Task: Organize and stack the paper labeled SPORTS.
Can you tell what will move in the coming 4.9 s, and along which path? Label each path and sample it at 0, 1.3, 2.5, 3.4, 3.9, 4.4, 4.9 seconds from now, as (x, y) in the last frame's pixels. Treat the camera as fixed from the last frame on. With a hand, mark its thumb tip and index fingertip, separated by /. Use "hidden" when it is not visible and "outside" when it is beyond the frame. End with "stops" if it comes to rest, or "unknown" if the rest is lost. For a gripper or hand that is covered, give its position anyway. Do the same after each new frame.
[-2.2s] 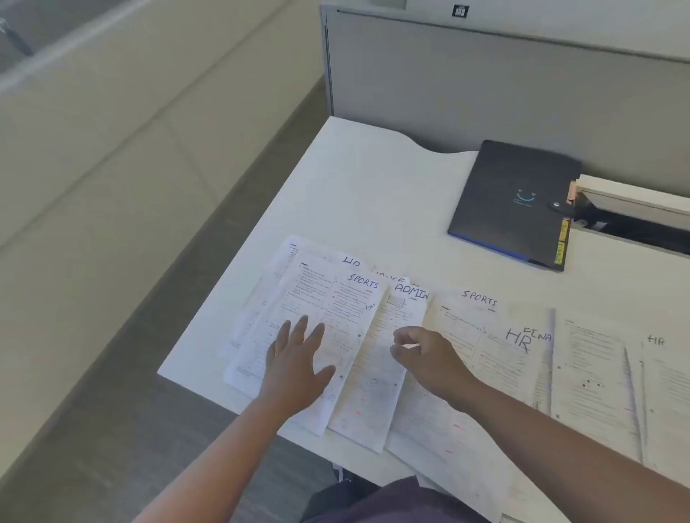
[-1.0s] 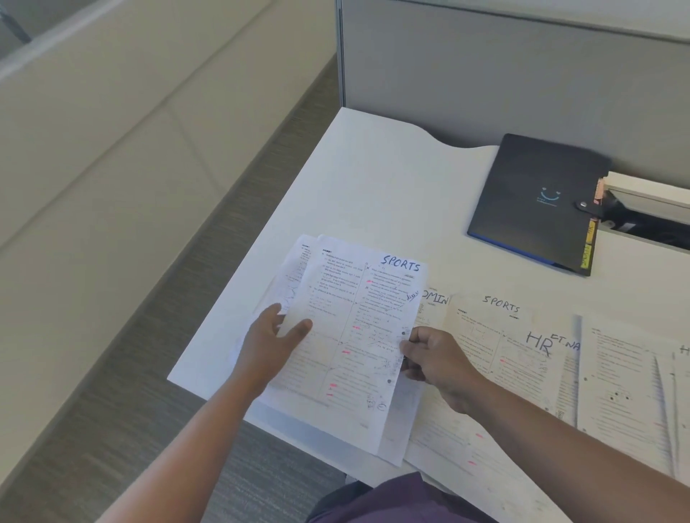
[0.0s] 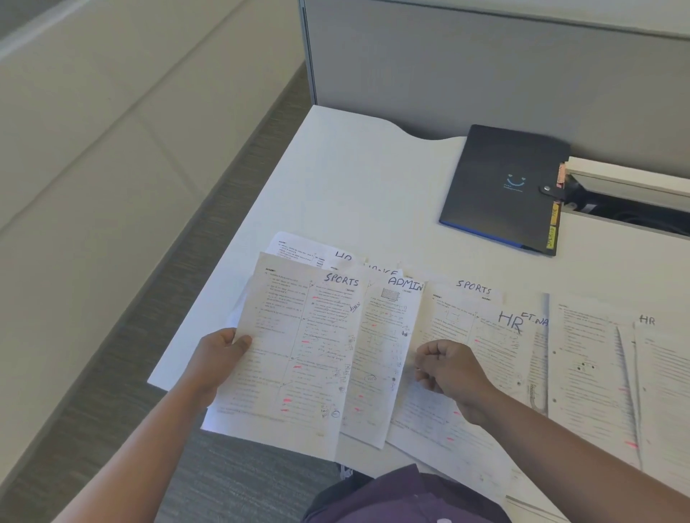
SPORTS sheet with pen scribbles: (293, 353) (319, 341) (389, 331) (380, 301) (376, 300) (322, 294) (266, 302)
ADMIN sheet with small diagram: (372, 350) (385, 336) (420, 247) (397, 216) (393, 214) (341, 207) (321, 290)
HR sheet with printed text: (307, 253) (307, 253) (307, 253) (283, 288) (287, 264) (300, 217) (300, 217)
left hand: (248, 337)/(255, 345) (270, 325)/(278, 328) (278, 326)/(257, 311) (241, 296)/(231, 303) (238, 263)/(231, 262) (271, 291)/(271, 293) (217, 298)/(219, 301)
right hand: (419, 362)/(419, 362) (409, 346)/(397, 339) (436, 351)/(424, 344) (415, 318)/(406, 313) (410, 314)/(400, 309) (360, 307)/(352, 302) (377, 316)/(392, 293)

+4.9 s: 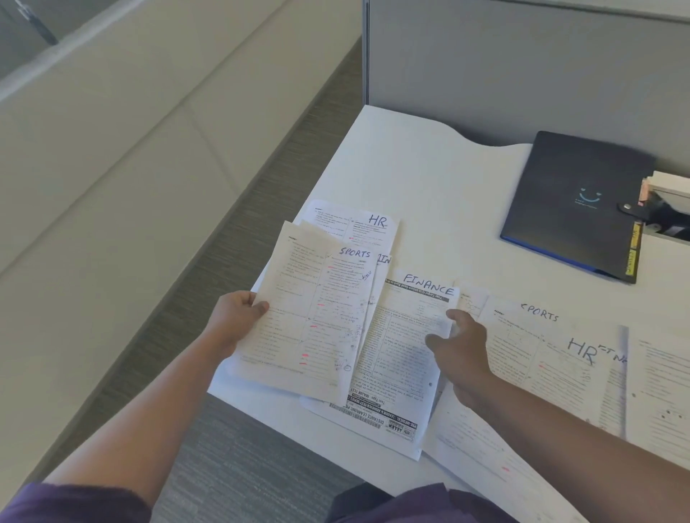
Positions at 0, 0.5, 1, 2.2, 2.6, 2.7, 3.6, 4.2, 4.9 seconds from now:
SPORTS sheet with pen scribbles: (309, 310) (310, 312) (312, 312) (336, 250) stops
ADMIN sheet with small diagram: (369, 302) (345, 240) stops
FINANCE sheet with black bands: (390, 356) (408, 348) (448, 325) (303, 330) stops
SPORTS sheet with printed text: (523, 313) (523, 313) (523, 313) (523, 313) (523, 313) (523, 313) (427, 328) (422, 298) (453, 258)
HR sheet with two circles: (523, 394) (523, 394) (523, 394) (523, 394) (523, 394) (523, 394) (546, 409) (488, 356) (444, 344)
left hand: (264, 304)/(266, 307) (271, 303)/(268, 297) (272, 292)/(262, 287) (328, 314)/(322, 290) (459, 370)/(425, 333) (466, 374)/(426, 337) (412, 340)/(419, 349) (427, 299)/(407, 313) (403, 309)/(395, 301)
right hand: (431, 337)/(447, 313) (459, 317)/(450, 319) (504, 301)/(494, 297) (516, 372)/(512, 359) (605, 422)/(612, 407) (606, 427)/(617, 407) (607, 413)/(589, 400) (549, 363)/(541, 346) (574, 377)/(574, 369)

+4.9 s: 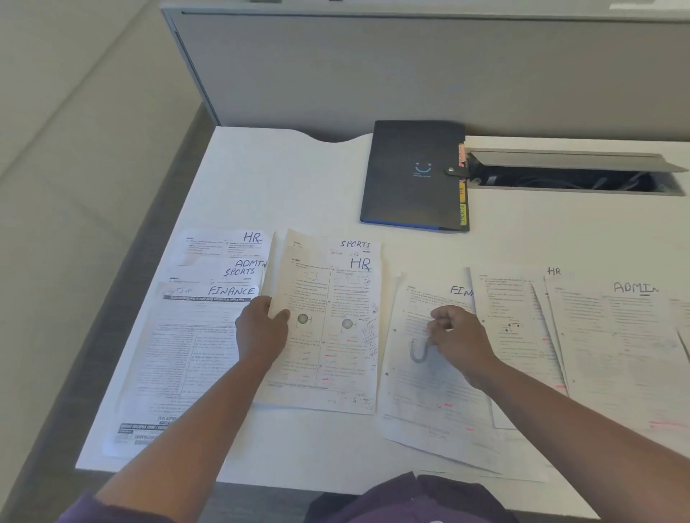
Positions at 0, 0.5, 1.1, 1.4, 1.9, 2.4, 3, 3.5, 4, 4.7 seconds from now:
HR sheet with two circles: (323, 332) (332, 263) stops
FINANCE sheet with U shapes: (437, 372) (437, 372) (425, 366) (427, 365) (430, 367) (436, 365) (429, 358) (362, 370) (318, 361) (323, 352)
left hand: (284, 312)/(276, 307) (404, 362)/(378, 329) (432, 374)/(395, 338) (433, 373)/(394, 335) (434, 374)/(394, 330) (430, 373)/(396, 334) (394, 337)/(403, 341) (317, 358)/(326, 357) (278, 343)/(272, 336) (424, 350)/(401, 330)
right hand: (434, 322)/(431, 316) (510, 351)/(509, 344) (520, 382)/(509, 353) (515, 390)/(499, 338) (512, 390)/(487, 331) (515, 384)/(486, 328) (522, 372)/(486, 326) (442, 359)/(443, 353) (379, 350)/(379, 342) (487, 350)/(488, 343)

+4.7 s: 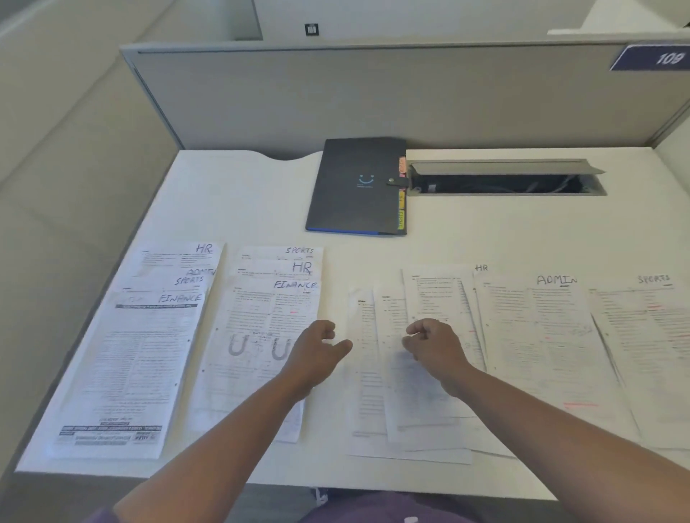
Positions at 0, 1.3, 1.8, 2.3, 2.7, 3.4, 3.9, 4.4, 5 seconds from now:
ADMIN sheet with printed text: (364, 372) (329, 363) (361, 336) (385, 261) stops
SPORTS sheet with printed text: (394, 372) (394, 372) (394, 372) (394, 372) (398, 366) (380, 341) (393, 279) stops
HR sheet with dot diagrams: (444, 329) (444, 329) (444, 329) (444, 329) (444, 329) (444, 329) (444, 329) (445, 333) (392, 361)
left hand: (352, 343)/(335, 327) (297, 330)/(303, 339) (342, 312)/(345, 320) (364, 304)/(344, 286) (395, 335)/(367, 323) (360, 308)/(360, 318) (425, 319)/(394, 306) (406, 315)/(408, 320) (348, 342)/(342, 346)
right hand: (411, 341)/(412, 334) (428, 358)/(421, 327) (441, 356)/(450, 315) (450, 366)/(453, 319) (451, 375)/(454, 322) (467, 378)/(465, 324) (475, 370)/(472, 322) (477, 359)/(477, 317) (472, 360)/(474, 321)

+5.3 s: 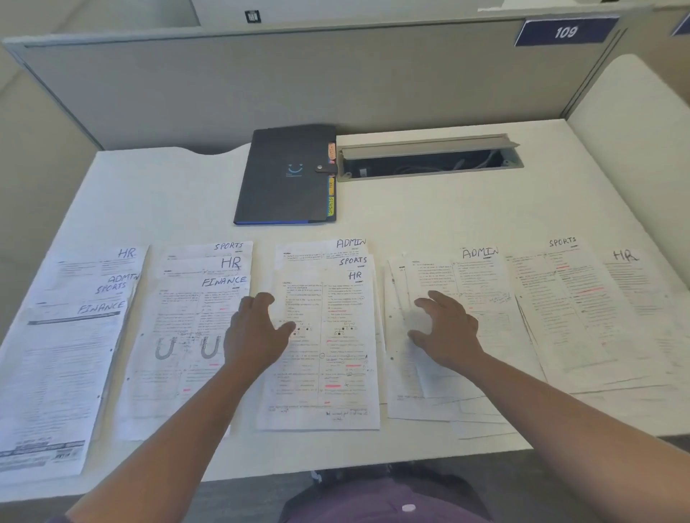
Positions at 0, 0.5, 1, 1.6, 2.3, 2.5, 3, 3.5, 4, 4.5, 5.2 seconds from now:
ADMIN sheets with red underline: (469, 318) (469, 318) (479, 310) (476, 306) (476, 305) (477, 304) (498, 292) (493, 302) (513, 312) (472, 339) (454, 328)
FINANCE sheet with printed text: (395, 340) (395, 340) (395, 340) (395, 340) (395, 340) (395, 340) (395, 340) (411, 308) (420, 320) (447, 246) (440, 242)
left hand: (293, 325)/(271, 304) (407, 344)/(396, 301) (429, 349)/(414, 299) (418, 344)/(410, 293) (418, 345)/(410, 295) (420, 343)/(409, 291) (419, 331)/(409, 282) (434, 288)/(425, 301) (417, 322)/(411, 325) (420, 318)/(408, 332) (398, 312)/(396, 320)
right hand: (411, 332)/(419, 300) (489, 318)/(499, 291) (514, 308)/(522, 276) (511, 310)/(514, 301) (510, 307)/(511, 301) (513, 301)/(514, 301) (536, 291)/(529, 290) (532, 308)/(521, 305) (554, 309)/(542, 308) (513, 338)/(501, 334) (499, 323)/(490, 307)

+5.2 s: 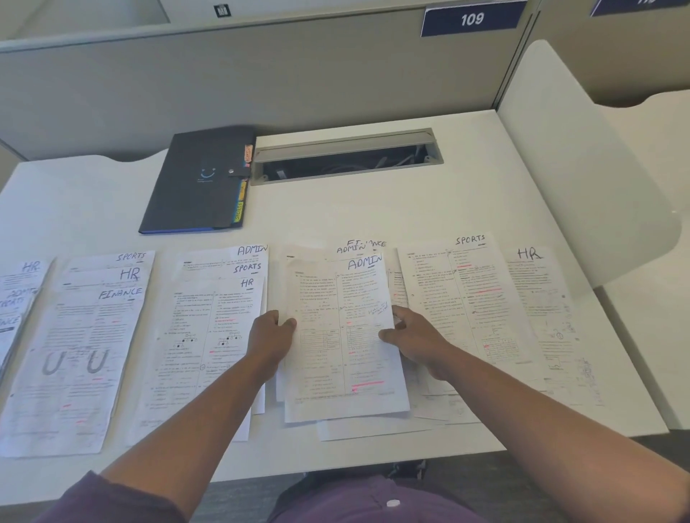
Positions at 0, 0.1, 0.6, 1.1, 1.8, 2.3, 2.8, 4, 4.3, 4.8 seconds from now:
ADMIN sheets with red underline: (343, 336) (344, 337) (344, 333) (344, 332) (376, 335) stops
SPORTS sheets with red markings: (466, 304) (466, 304) (481, 300) (494, 296) (494, 296) (496, 302) (506, 285) (437, 319) (436, 317) (433, 312)
HR sheet with pen scribbles: (552, 315) (552, 315) (552, 315) (552, 315) (552, 315) (552, 315) (552, 315) (523, 313) (516, 324) (528, 288)
left hand: (290, 321)/(288, 329) (290, 322)/(287, 330) (290, 318)/(287, 328) (289, 313)/(290, 321) (413, 361)/(397, 308) (409, 372)/(389, 309) (418, 342)/(382, 301) (389, 332)/(389, 320) (388, 333)/(388, 323) (387, 329)/(389, 317)
right hand: (380, 332)/(379, 314) (379, 328)/(376, 313) (396, 314)/(405, 296) (409, 316)/(417, 294) (508, 334)/(543, 305) (536, 332)/(544, 318) (547, 315)/(539, 303) (534, 343)/(561, 313) (524, 336)/(530, 325) (573, 296)/(569, 302)

